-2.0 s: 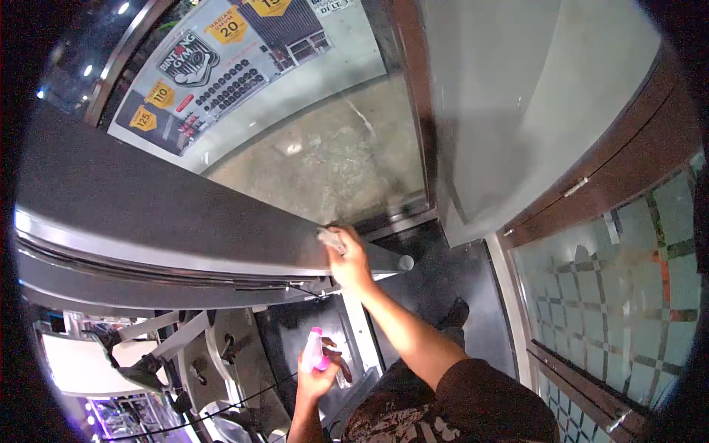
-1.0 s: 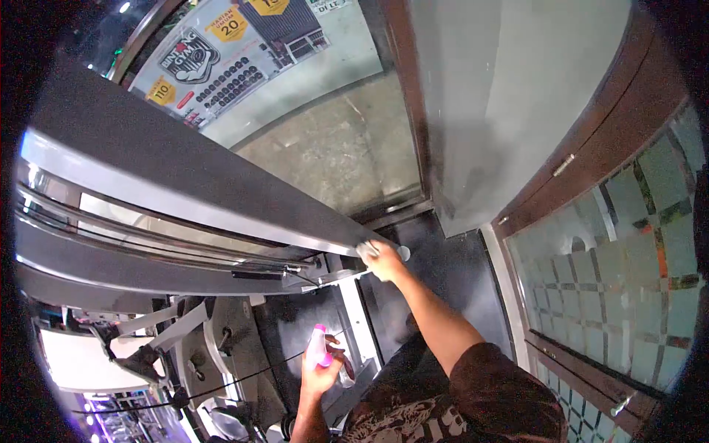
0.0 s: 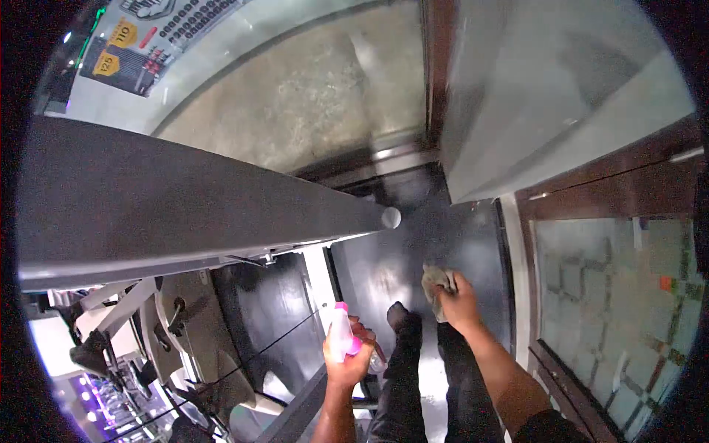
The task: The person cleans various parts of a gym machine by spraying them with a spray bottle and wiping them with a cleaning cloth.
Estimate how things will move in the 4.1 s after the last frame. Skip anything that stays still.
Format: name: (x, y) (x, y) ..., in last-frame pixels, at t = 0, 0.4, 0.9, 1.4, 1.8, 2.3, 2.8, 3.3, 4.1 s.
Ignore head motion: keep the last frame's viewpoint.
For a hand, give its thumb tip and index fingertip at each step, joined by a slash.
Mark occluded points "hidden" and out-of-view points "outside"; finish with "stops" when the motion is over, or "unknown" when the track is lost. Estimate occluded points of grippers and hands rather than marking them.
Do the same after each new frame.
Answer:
clear spray bottle with pink nozzle: (348, 338) (340, 306) (381, 315) (415, 307) (411, 307) (406, 307) (405, 303) (403, 311) (379, 330)
gray-beige cleaning cloth: (436, 288) (327, 202) (405, 228) (374, 211) (349, 213) (377, 206) (383, 220) (350, 203) (385, 276)
left hand: (368, 336)/(356, 323) (356, 300)/(346, 288) (393, 309)/(384, 305) (426, 300)/(418, 294) (426, 315)/(419, 309) (417, 304)/(411, 298) (415, 298)/(410, 294) (415, 307)/(408, 300) (386, 319)/(383, 321)
right hand: (433, 287)/(441, 274) (331, 222)/(331, 202) (402, 232)/(403, 222) (373, 222)/(373, 213) (349, 228)/(351, 213) (376, 216)/(377, 209) (380, 222)/(381, 218) (354, 210)/(354, 200) (387, 281)/(388, 276)

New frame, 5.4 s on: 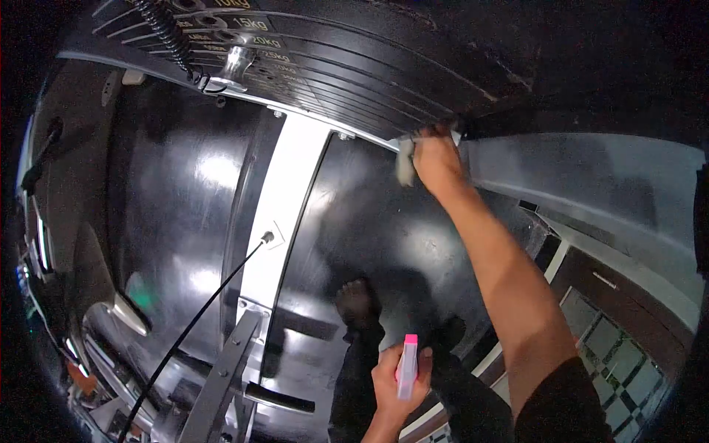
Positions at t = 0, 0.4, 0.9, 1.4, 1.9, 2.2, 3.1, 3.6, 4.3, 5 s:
clear spray bottle with pink nozzle: (408, 368) (410, 368) (410, 367) (411, 366) (343, 372) (334, 367) (335, 362) (327, 362) (300, 369) (280, 389)
gray-beige cleaning cloth: (408, 158) (417, 168) (412, 157) (405, 164) (345, 212) (297, 164) (268, 177) (261, 188) (302, 237) (261, 296)
left hand: (428, 353)/(412, 349) (430, 353)/(414, 349) (431, 353)/(416, 349) (431, 351)/(416, 347) (364, 349)/(357, 355) (354, 344)/(342, 346) (360, 339)/(346, 341) (352, 338)/(343, 339) (296, 350)/(299, 350) (280, 371)/(273, 370)
right hand: (413, 146)/(415, 132) (425, 172)/(416, 157) (425, 167)/(417, 146) (425, 171)/(408, 151) (372, 207)/(364, 189) (307, 168)/(290, 146) (275, 188)/(274, 179) (279, 194)/(274, 195) (327, 262)/(308, 256) (260, 312)/(253, 301)

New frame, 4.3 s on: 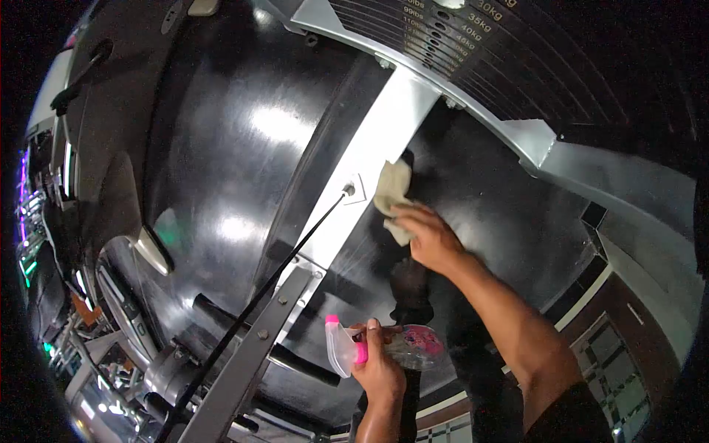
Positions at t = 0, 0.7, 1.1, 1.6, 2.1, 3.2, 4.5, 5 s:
clear spray bottle with pink nozzle: (371, 346) (344, 366) (342, 367) (342, 365) (358, 368) outside hidden hidden
gray-beige cleaning cloth: (393, 197) (319, 254) (309, 259) (317, 253) (322, 259) (503, 432) hidden hidden
left hand: (373, 323)/(372, 323) (350, 345)/(339, 343) (356, 347)/(346, 341) (358, 344)/(348, 339) (375, 349)/(364, 345) outside unknown
right hand: (414, 230)/(396, 219) (315, 272)/(308, 258) (309, 272)/(307, 254) (316, 271)/(313, 259) (335, 276)/(330, 269) (519, 426)/(512, 409) unknown

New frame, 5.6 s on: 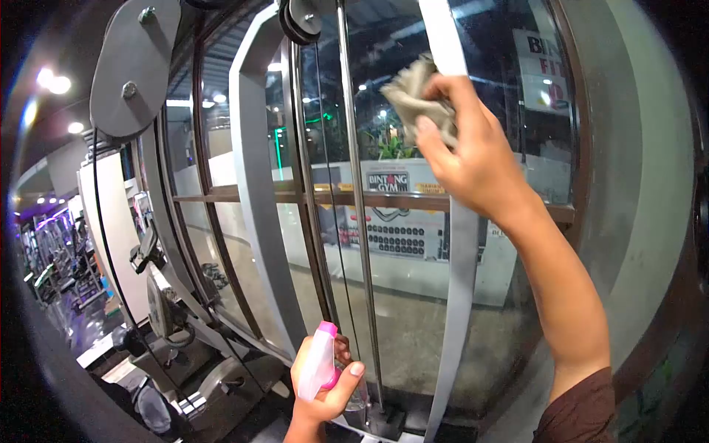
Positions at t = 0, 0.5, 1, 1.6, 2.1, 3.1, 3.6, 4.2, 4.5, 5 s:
clear spray bottle with pink nozzle: (325, 365) (321, 347) (308, 336) (298, 320) (299, 327) (293, 347) (296, 349) (294, 352) (293, 353) (300, 359)
gray-beige cleaning cloth: (419, 100) (350, 23) (346, 4) (329, 21) (322, 46) (325, 78) (328, 101) (333, 139) (335, 164) (343, 211)
left hand: (356, 365)/(338, 346) (347, 338)/(323, 311) (330, 343)/(323, 349) (319, 333)/(311, 330) (321, 335)/(314, 328) (320, 358)/(310, 345) (320, 358)/(313, 348) (317, 360)/(308, 346) (311, 360)/(305, 345) (320, 366)/(308, 348)
right hand: (426, 123)/(431, 98) (357, 47)/(365, 30) (349, 17)/(351, 4) (333, 24)/(335, 12) (324, 39)/(330, 26) (328, 69)/(333, 56) (330, 89)/(338, 84) (333, 127)/(339, 124) (337, 150)/(343, 149) (348, 202)/(352, 200)

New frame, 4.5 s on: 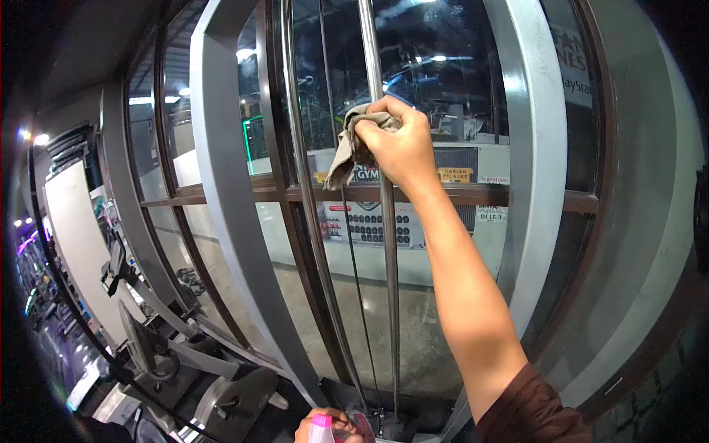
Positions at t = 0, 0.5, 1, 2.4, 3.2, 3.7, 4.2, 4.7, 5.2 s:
clear spray bottle with pink nozzle: (330, 429) (336, 427) (332, 432) outside outside outside outside outside (341, 436)
gray-beige cleaning cloth: (354, 144) (367, 214) (374, 266) (382, 346) (411, 229) (383, 232) (387, 249) (390, 294) (394, 336)
left hand: (361, 437)/(341, 411) (367, 433)/(342, 410) (363, 434)/(333, 410) (362, 442)/(335, 417) outside/(342, 430) outside/(344, 426) (366, 441)/(345, 427) (356, 436)/(337, 424) (366, 428)/(343, 420)
right hand: (360, 123)/(364, 122) (374, 201)/(379, 197) (382, 257)/(387, 255) (387, 348)/(389, 344) (443, 198)/(420, 198) (373, 221)/(384, 207) (374, 243)/(376, 246) (379, 292)/(382, 287) (385, 335)/(389, 330)

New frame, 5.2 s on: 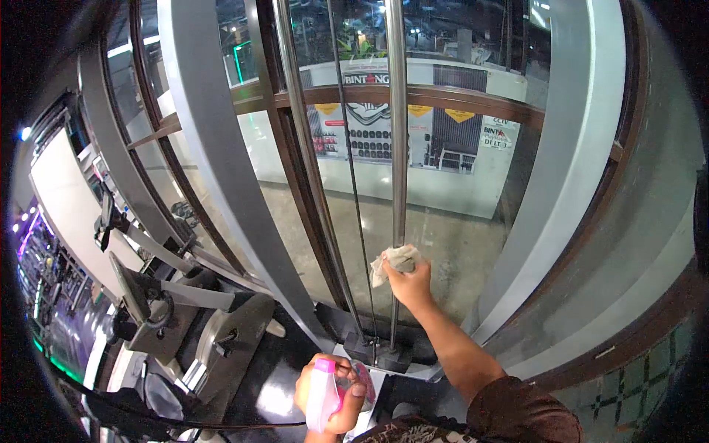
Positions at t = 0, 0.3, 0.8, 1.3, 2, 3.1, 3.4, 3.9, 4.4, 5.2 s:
clear spray bottle with pink nozzle: (332, 392) (334, 390) (332, 400) (320, 413) outside (267, 401) (276, 397) (295, 395) (318, 371) (323, 376)
gray-beige cleaning cloth: (394, 262) (392, 291) (392, 322) (398, 350) outside outside outside outside (282, 62) (315, 198)
left hand: (362, 383)/(335, 371) (360, 380)/(341, 371) (360, 389)/(339, 380) (354, 405)/(333, 393) outside/(278, 419) (320, 420)/(282, 394) (329, 419)/(288, 380) (343, 404)/(306, 363) (347, 357)/(319, 335) (349, 363)/(328, 346)
right hand: (383, 262)/(389, 255) (384, 291)/(391, 284) (386, 322)/(396, 315) (390, 354)/(400, 350) outside/(265, 8) outside outside outside (275, 83)/(298, 68) (312, 205)/(315, 193)

